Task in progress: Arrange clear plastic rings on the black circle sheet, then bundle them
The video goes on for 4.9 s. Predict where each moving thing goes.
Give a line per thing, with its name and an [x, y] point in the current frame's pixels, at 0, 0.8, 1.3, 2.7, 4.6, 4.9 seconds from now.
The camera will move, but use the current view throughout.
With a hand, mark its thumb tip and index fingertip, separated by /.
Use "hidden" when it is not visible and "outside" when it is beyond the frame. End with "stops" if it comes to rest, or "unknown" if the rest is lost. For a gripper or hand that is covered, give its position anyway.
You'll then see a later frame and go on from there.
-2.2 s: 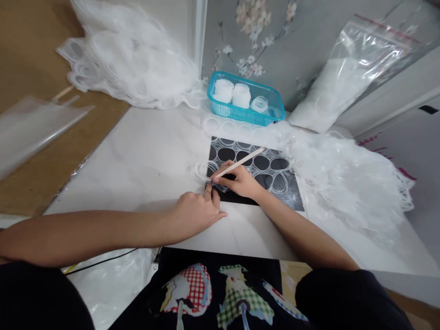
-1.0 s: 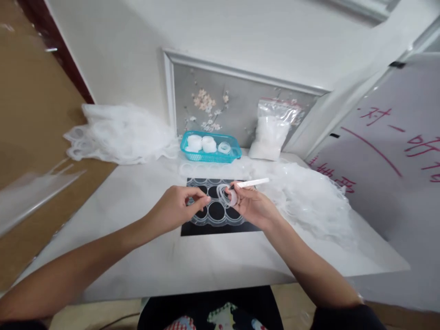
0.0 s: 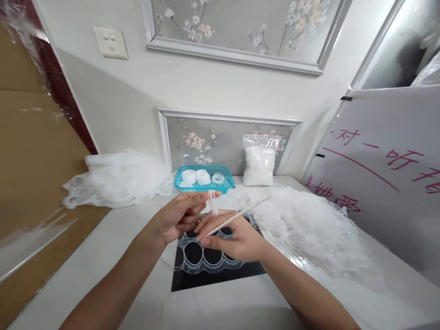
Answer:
white stick tool: [237, 215] [251, 192] [248, 194] [241, 201] [254, 185] [253, 191]
bunch of clear plastic rings: [213, 204] [220, 207] [220, 208] [222, 216] [227, 205] [227, 208]
left hand: [210, 196]/[214, 200] [219, 228]/[199, 243] [224, 220]/[206, 231] [234, 217]/[224, 223] [226, 228]/[220, 240] [231, 231]/[207, 244]
right hand: [201, 244]/[198, 246] [238, 192]/[232, 206] [235, 204]/[231, 208] [226, 207]/[226, 212] [254, 184]/[247, 190] [256, 188]/[248, 197]

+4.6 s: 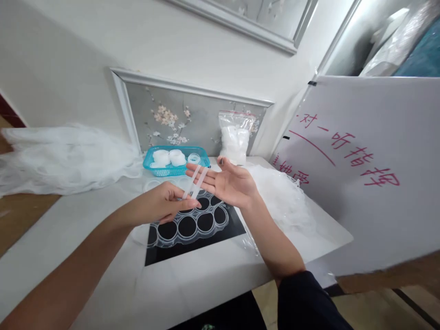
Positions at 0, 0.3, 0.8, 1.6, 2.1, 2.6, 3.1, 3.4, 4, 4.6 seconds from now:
white stick tool: [221, 160] [220, 165] [229, 164] [225, 163] [225, 163] [248, 150] [257, 149] [249, 152] [250, 163] [226, 177]
bunch of clear plastic rings: [196, 182] [195, 184] [196, 187] [199, 189] [198, 189] [223, 171] [233, 167] [228, 170] [226, 177] [200, 187]
left hand: [195, 205]/[190, 217] [200, 207]/[175, 222] [200, 216]/[180, 235] [195, 232]/[206, 217] [192, 226]/[207, 218] [177, 173]/[198, 174] [135, 145]/[166, 174] [133, 147]/[165, 175] [125, 144]/[165, 153] [139, 147]/[173, 157]
right hand: [221, 158]/[215, 166] [223, 162]/[216, 171] [230, 161]/[221, 170] [226, 159]/[218, 166] [227, 161]/[220, 166] [248, 148]/[246, 150] [259, 148]/[257, 148] [251, 151]/[249, 153] [252, 157]/[251, 161] [217, 184]/[212, 185]

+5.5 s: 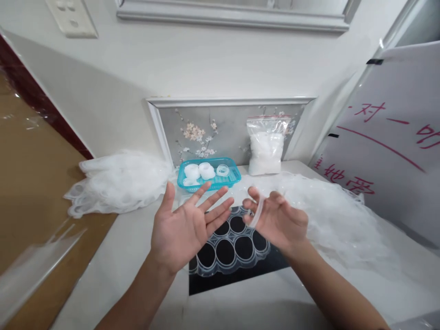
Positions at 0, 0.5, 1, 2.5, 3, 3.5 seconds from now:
white stick tool: [283, 197] [281, 191] hidden [370, 214] [363, 209] [292, 233]
bunch of clear plastic rings: [256, 212] [255, 206] [244, 224] [308, 217] [307, 218] [264, 249]
left hand: [175, 182]/[210, 181] [192, 192]/[228, 190] [193, 217]/[224, 195] [157, 215]/[224, 190] [166, 211]/[226, 197] [153, 238]/[217, 190]
right hand: [285, 205]/[284, 204] [277, 203]/[273, 204] [267, 215]/[267, 218] [378, 210]/[379, 209] [374, 206]/[374, 203] [286, 245]/[280, 247]

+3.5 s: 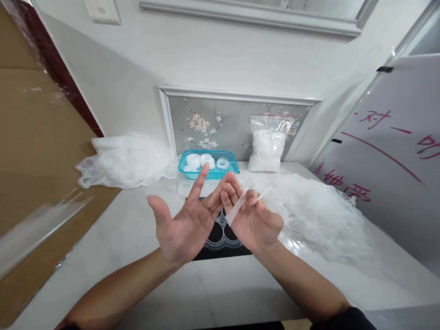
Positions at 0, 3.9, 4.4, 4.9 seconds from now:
white stick tool: [262, 194] hidden hidden [287, 195]
bunch of clear plastic rings: [237, 206] hidden [262, 203] hidden
left hand: [148, 186]/[209, 165] [204, 300]/[190, 329] unknown

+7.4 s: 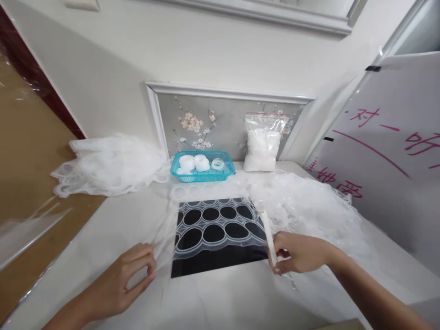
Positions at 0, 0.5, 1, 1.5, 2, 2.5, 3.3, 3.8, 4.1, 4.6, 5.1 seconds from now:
white stick tool: [269, 239] [287, 236] [315, 231] [238, 186] [255, 178] [250, 183] [247, 184] [240, 181] [272, 179] [271, 182] [268, 187]
clear plastic sheet with ring cutouts: [214, 218] [216, 223] [215, 233] [213, 247] stops
left hand: [154, 270]/[148, 283] [154, 281]/[145, 293] unknown

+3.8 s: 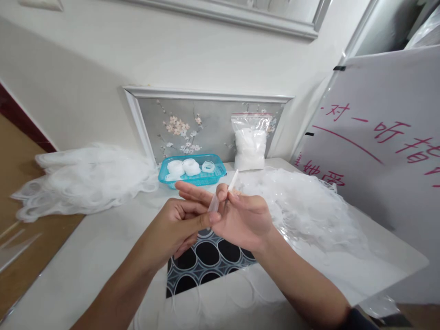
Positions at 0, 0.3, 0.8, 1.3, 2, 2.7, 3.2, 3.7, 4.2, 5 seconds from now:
white stick tool: [232, 182] [266, 176] [266, 179] [264, 185] [259, 182] [212, 203] [201, 238] stops
bunch of clear plastic rings: [214, 207] [222, 203] [221, 210] [221, 212] [221, 211] [186, 201] [190, 208] [210, 210] [220, 212] [199, 213]
left hand: [222, 213]/[213, 231] [220, 232]/[210, 235] [220, 242]/[205, 245] [218, 246]/[201, 251] [215, 245]/[200, 251] [188, 201]/[176, 213] [193, 202]/[180, 214] [212, 226]/[203, 235] [202, 240]/[199, 249] [184, 214]/[175, 221]
right hand: [230, 193]/[224, 199] [266, 168]/[259, 177] [267, 168]/[244, 185] [265, 182]/[231, 189] [261, 181]/[248, 191] [212, 230]/[223, 233] [202, 208]/[192, 190] [205, 198]/[194, 190] [215, 185]/[209, 190] [224, 208]/[229, 234]

